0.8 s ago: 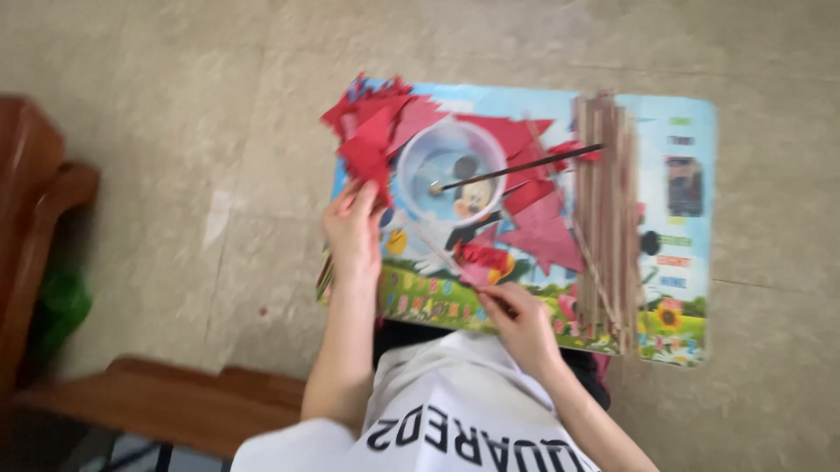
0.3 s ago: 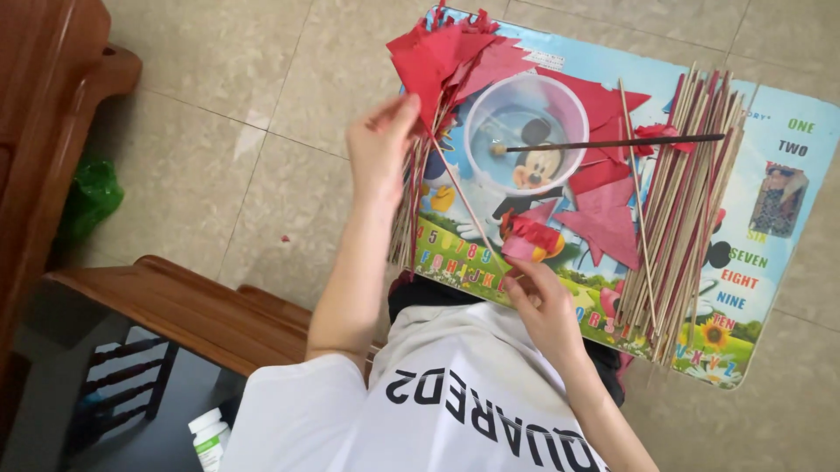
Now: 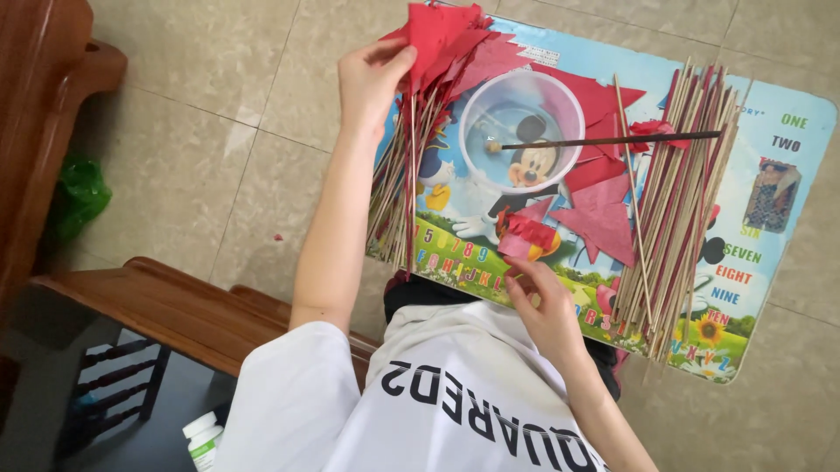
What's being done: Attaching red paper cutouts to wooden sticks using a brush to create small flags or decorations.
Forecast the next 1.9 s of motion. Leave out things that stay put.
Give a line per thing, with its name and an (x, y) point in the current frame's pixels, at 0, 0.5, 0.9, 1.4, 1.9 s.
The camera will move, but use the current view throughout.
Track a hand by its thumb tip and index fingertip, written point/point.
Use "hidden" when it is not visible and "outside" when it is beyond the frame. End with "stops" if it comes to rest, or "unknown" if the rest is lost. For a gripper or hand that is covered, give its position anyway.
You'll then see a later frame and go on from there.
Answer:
red paper flag on a wooden stick: (430, 46) (455, 43) (473, 48) (559, 158) (553, 151)
left hand: (408, 48)/(407, 38) (440, 51)/(432, 32) (455, 55)/(444, 29) (515, 181)/(519, 151) (521, 161)/(526, 141)
right hand: (508, 282)/(509, 260) (503, 290)/(501, 267) (503, 293)/(499, 273) (534, 249)/(540, 206) (522, 250)/(520, 235)

